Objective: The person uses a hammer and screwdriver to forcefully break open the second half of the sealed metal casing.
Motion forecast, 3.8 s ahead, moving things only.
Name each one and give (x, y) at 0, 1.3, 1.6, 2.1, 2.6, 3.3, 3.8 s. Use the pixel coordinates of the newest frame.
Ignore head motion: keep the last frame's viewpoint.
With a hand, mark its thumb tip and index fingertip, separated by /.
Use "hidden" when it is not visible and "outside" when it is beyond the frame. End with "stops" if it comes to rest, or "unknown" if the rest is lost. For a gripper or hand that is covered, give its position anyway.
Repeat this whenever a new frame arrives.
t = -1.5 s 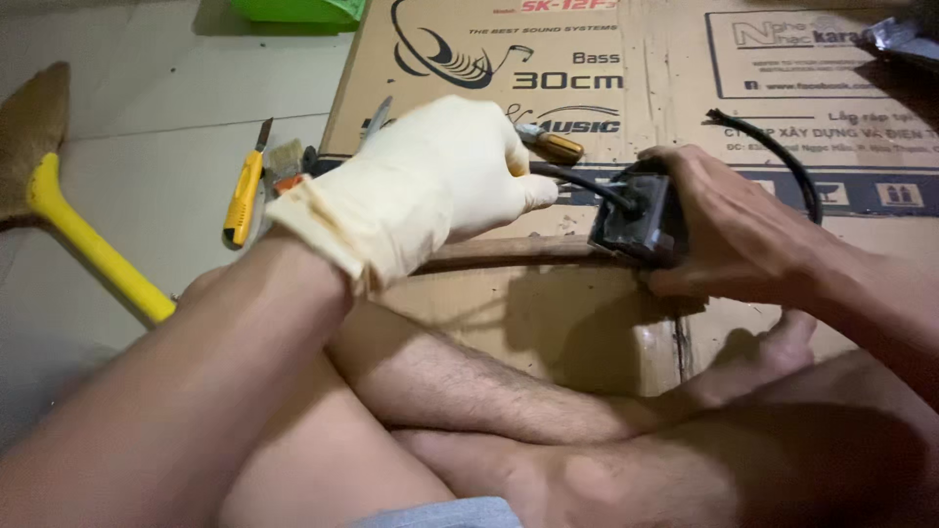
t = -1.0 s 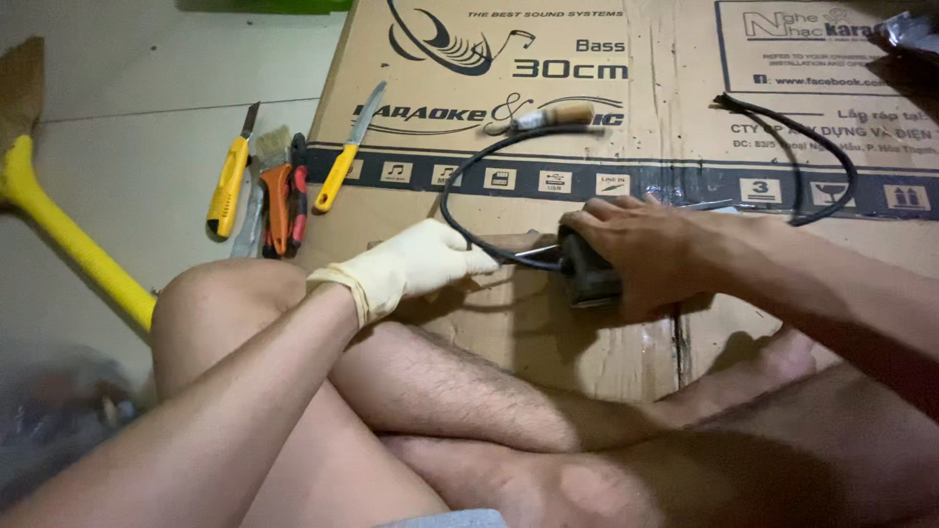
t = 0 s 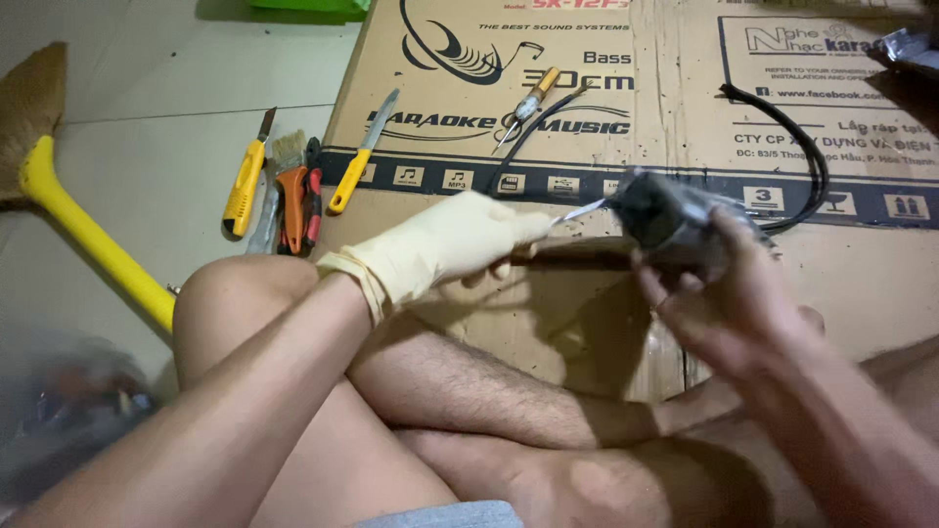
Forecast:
open-sided aluminium casing: (690, 227) (702, 191) (716, 216) (700, 210) (702, 193) (666, 217) (685, 258)
grey power supply block with black cables: (675, 213) (690, 183) (703, 210) (684, 199) (689, 184) (659, 199) hidden
yellow and red screwdriver: (558, 220) (625, 216) (639, 215) (660, 215) (640, 177) (653, 154) (653, 83)
left hand: (555, 229)/(522, 271) (642, 232)/(569, 251) (748, 229)/(690, 234) (663, 192)/(653, 162) (661, 136)/(676, 162) (648, 24)/(663, 68) (684, 49)/(686, 124)
right hand: (707, 215)/(683, 198) (799, 161)/(681, 164) (777, 171)/(690, 166) (760, 142)/(677, 181) (715, 136)/(659, 157) (714, 171)/(641, 165) (636, 271)/(706, 240)

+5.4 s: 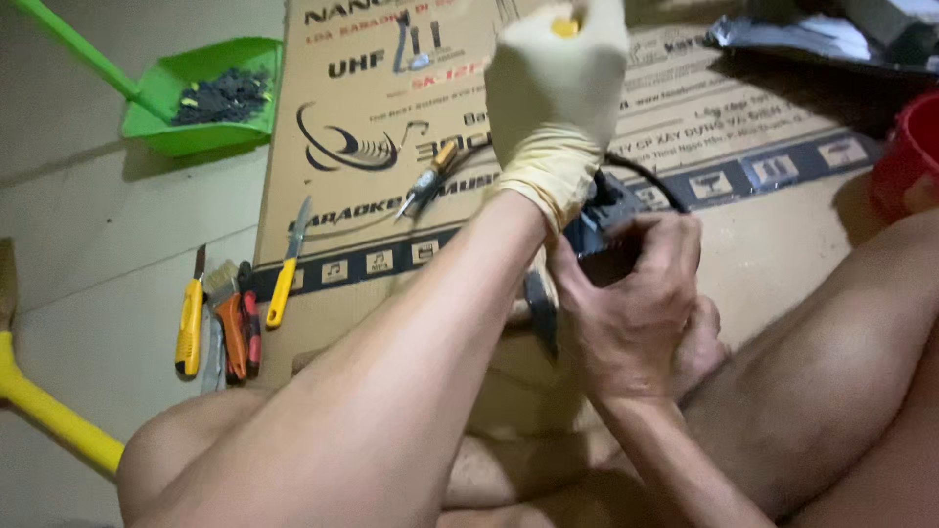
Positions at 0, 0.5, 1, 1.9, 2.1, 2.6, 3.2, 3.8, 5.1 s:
open-sided aluminium casing: (607, 249) (594, 272) (623, 272) (617, 265) (603, 265) (551, 281) (499, 309) (506, 313) (562, 285)
grey power supply block with black cables: (605, 217) (589, 219) (631, 203) hidden hidden hidden hidden (470, 294) (496, 271)
yellow and red screwdriver: (565, 35) (573, 78) (596, 191) (630, 142) (588, 127) (413, 267) (369, 343) (380, 307) (294, 304)
left hand: (615, 140)/(592, 168) (622, 25)/(588, 103) (644, 54)/(637, 126) (673, 124)/(643, 124) (653, 112)/(612, 121) (523, 152)/(501, 184) (389, 214)/(423, 245) (407, 205)/(436, 227) (321, 234)/(323, 234)
right hand: (565, 242)/(618, 242) (567, 245)/(630, 213) (645, 235)/(668, 207) (615, 221)/(640, 193) (621, 204)/(629, 201) (504, 262)/(558, 229) (468, 328)/(483, 281) (479, 347)/(502, 307) (524, 261)/(567, 222)

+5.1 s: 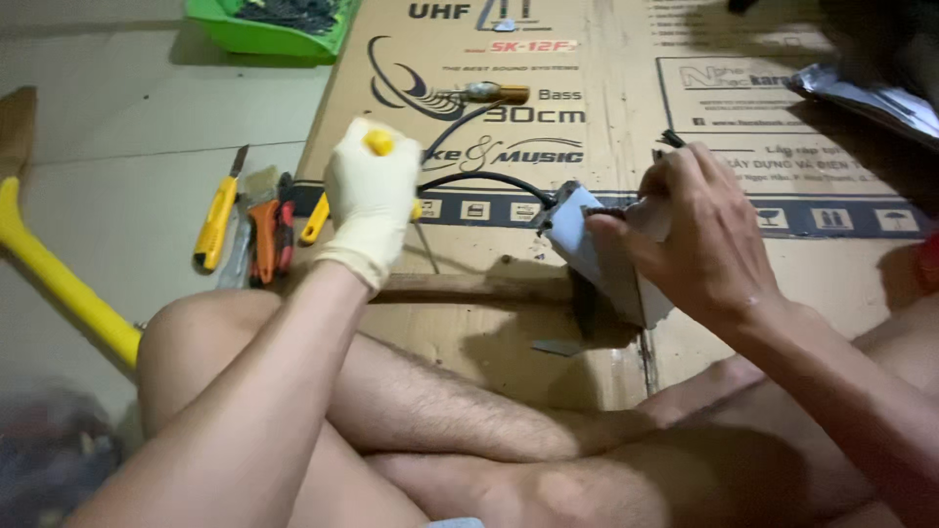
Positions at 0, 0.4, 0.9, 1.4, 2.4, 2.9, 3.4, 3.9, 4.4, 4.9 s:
open-sided aluminium casing: (631, 264) (632, 277) (848, 245) (677, 196) (599, 219) (603, 241) (604, 244) (631, 248) (638, 244) (651, 220)
grey power supply block with black cables: (578, 232) (554, 219) (531, 205) (445, 187) (434, 197) stops
left hand: (401, 155)/(402, 156) (580, 263)/(610, 228) (486, 222)/(503, 203) (442, 203)/(410, 175) (558, 236)/(546, 246) (569, 244)/(567, 231) (570, 243)/(566, 228) (482, 253)/(464, 198) (505, 300)/(500, 286) (558, 213)/(556, 206)
right hand: (599, 232)/(654, 203) (602, 267)/(660, 226) (811, 291)/(918, 268) (658, 257)/(723, 236) (663, 239)/(633, 262) (642, 282)/(628, 289) (640, 275)/(638, 305) (667, 284)/(651, 312) (673, 278)/(661, 276) (647, 285)/(615, 281)

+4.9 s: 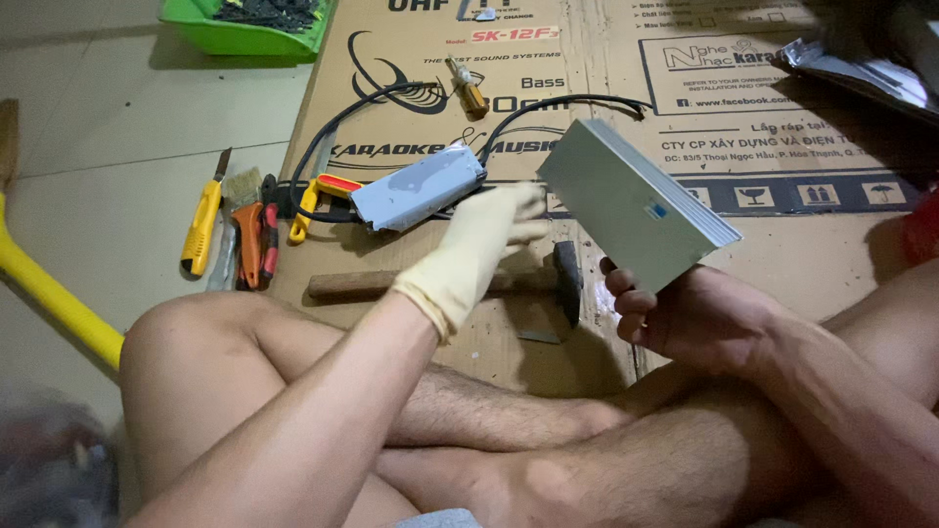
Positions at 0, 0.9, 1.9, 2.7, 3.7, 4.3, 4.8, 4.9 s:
open-sided aluminium casing: (637, 202) (638, 205) (665, 213) (652, 213) (617, 225) stops
grey power supply block with black cables: (418, 188) (418, 188) (418, 188) (377, 149) (366, 155) stops
hammer with wooden handle: (477, 285) (477, 285) (434, 238) (376, 218) (351, 237) stops
orange-handled paintbrush: (248, 224) (248, 224) (248, 224) (248, 224) (248, 224) (230, 209) (214, 189) (261, 170)
left hand: (542, 199)/(543, 193) (483, 169)/(485, 178) (434, 271)/(418, 261) (370, 241)/(356, 234) (313, 268)/(307, 266) (273, 254)/(269, 270) (234, 220)/(242, 191) (283, 181)/(293, 164)
right hand: (635, 268)/(604, 265) (631, 268)/(622, 272) (671, 247)/(668, 259) (666, 248)/(658, 261) (648, 253)/(642, 269) stops

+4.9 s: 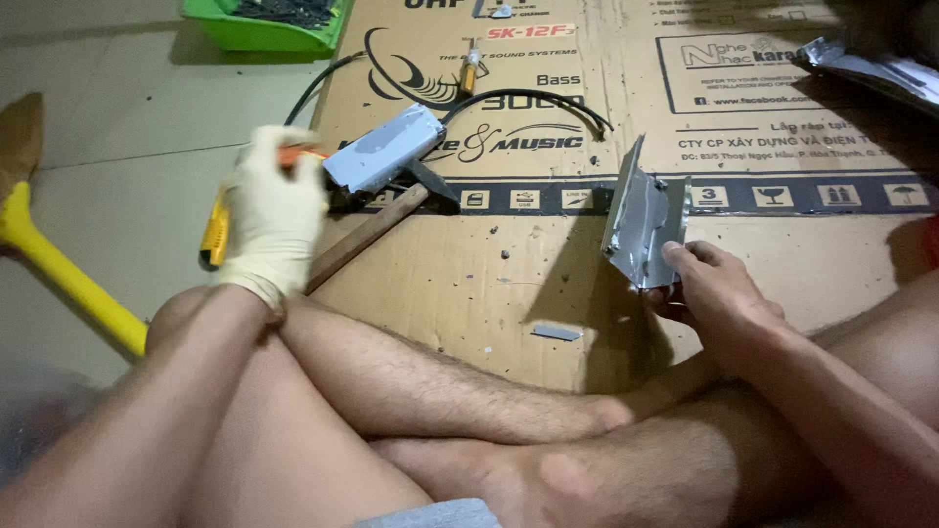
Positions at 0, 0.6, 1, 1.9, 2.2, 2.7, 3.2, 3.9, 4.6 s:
open-sided aluminium casing: (646, 220) (663, 217) (664, 217) (665, 218) (674, 214) (581, 271) (550, 287) (560, 295) (560, 295)
grey power supply block with black cables: (383, 148) (383, 148) (383, 148) (383, 148) (383, 148) (396, 139) (397, 140) (593, 167) (710, 174)
orange-handled paintbrush: (293, 155) (562, 261) (543, 286) (500, 124) (564, 192) (449, 92) stops
left hand: (308, 170)/(318, 153) (565, 257)/(552, 257) (550, 268)/(539, 274) (502, 119)/(496, 122) (552, 187)/(550, 191) (397, 170)/(371, 159) (391, 185)/(355, 155) (530, 174)/(556, 129) (554, 197)/(557, 157)
right hand: (675, 251)/(659, 267) (690, 253)/(686, 270) (690, 249)/(684, 266) (692, 250)/(674, 261) (699, 250)/(688, 265) (616, 278)/(620, 281) (598, 309)/(600, 307) (621, 235)/(657, 151) (696, 222)/(746, 204)

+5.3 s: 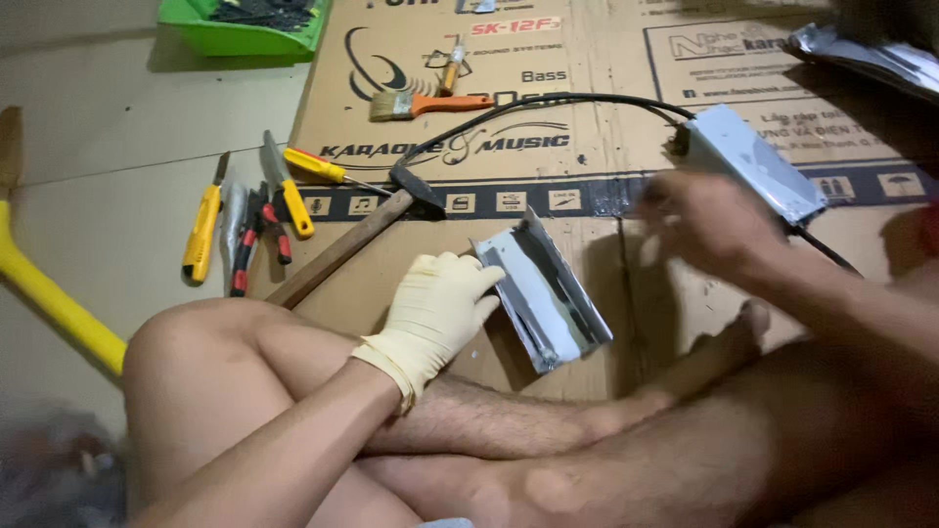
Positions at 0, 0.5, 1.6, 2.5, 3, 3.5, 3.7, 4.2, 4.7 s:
open-sided aluminium casing: (543, 293) (519, 270) (515, 282) (497, 298) (497, 298) (486, 297) (535, 301) (561, 241) (547, 223)
grey power supply block with black cables: (751, 166) (751, 166) (738, 156) (811, 188) stops
orange-handled paintbrush: (423, 104) (423, 104) (423, 104) (423, 104) (434, 97) (434, 74) (541, 109) (455, 37) (457, 81)
left hand: (497, 307)/(501, 280) (491, 305)/(480, 296) (471, 289)/(470, 296) (440, 193)/(436, 203) (432, 150)/(428, 126) (433, 127)/(428, 116) (554, 154)/(554, 150) (458, 45)/(462, 71) (454, 116)/(456, 116)
right hand: (639, 232)/(648, 212) (554, 288)/(574, 245) (717, 205)/(760, 162) (564, 273)/(596, 218) (554, 268)/(589, 210) (533, 305)/(530, 260) (584, 285)/(591, 292) (612, 228)/(623, 245) (605, 227)/(613, 241)

